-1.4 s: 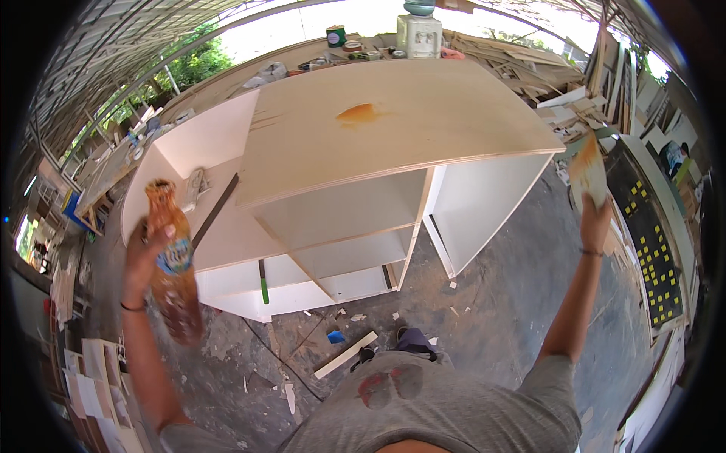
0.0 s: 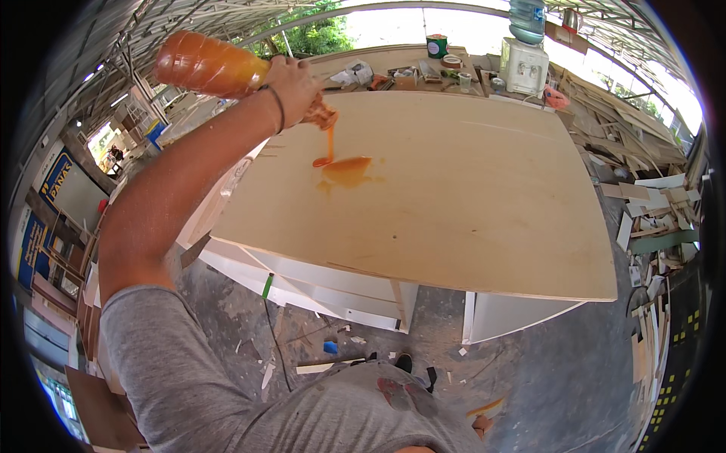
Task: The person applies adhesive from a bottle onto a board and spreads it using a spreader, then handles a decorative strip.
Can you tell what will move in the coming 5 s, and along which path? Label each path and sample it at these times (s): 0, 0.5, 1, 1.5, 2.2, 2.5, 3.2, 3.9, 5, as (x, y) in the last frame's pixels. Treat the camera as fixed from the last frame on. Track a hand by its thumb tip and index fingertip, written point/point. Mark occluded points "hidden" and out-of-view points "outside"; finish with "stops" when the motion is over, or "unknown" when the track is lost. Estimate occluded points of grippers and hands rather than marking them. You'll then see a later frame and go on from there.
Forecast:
plastic bottle of orange adhesive: (233, 74) (292, 35) (253, 100) (236, 118) (210, 192) (203, 205) stops
flat white glue spreader: hidden (542, 409) (578, 110) (340, 72) (470, 154) (394, 138) (272, 136) (338, 145) (244, 193)
left hand: (294, 113)/(307, 87) (385, 49)/(383, 8) (299, 73)/(275, 42) (268, 80)/(260, 59) (212, 175)/(205, 169) (203, 195)/(193, 192) (221, 204)/(203, 196) (226, 210)/(207, 206) (297, 259)/(292, 234)
right hand: (482, 414)/(488, 414) (536, 409)/(538, 411) (582, 150)/(580, 135) (356, 77)/(364, 61) (458, 129)/(467, 136) (379, 123)/(386, 124) (265, 123)/(273, 124) (327, 131)/(340, 126) (226, 180)/(235, 175)

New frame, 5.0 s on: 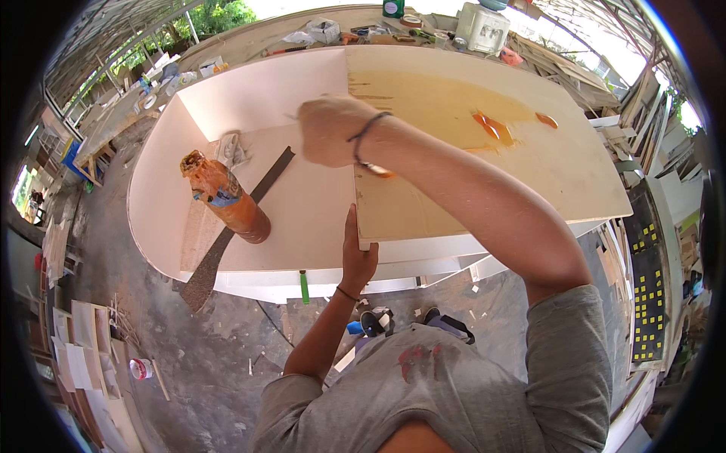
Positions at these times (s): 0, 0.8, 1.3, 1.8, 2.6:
flat white glue spreader: (357, 162) (372, 174) (382, 148) (483, 104) (428, 257)
left hand: (370, 240)/(355, 212) (370, 242)/(354, 211) (365, 240)/(348, 215) (359, 239)/(356, 230) (353, 238)/(346, 229)
right hand: (320, 145)/(322, 137) (399, 190)/(390, 179) (426, 161)/(392, 137) (504, 113)/(487, 105) (482, 244)/(454, 246)

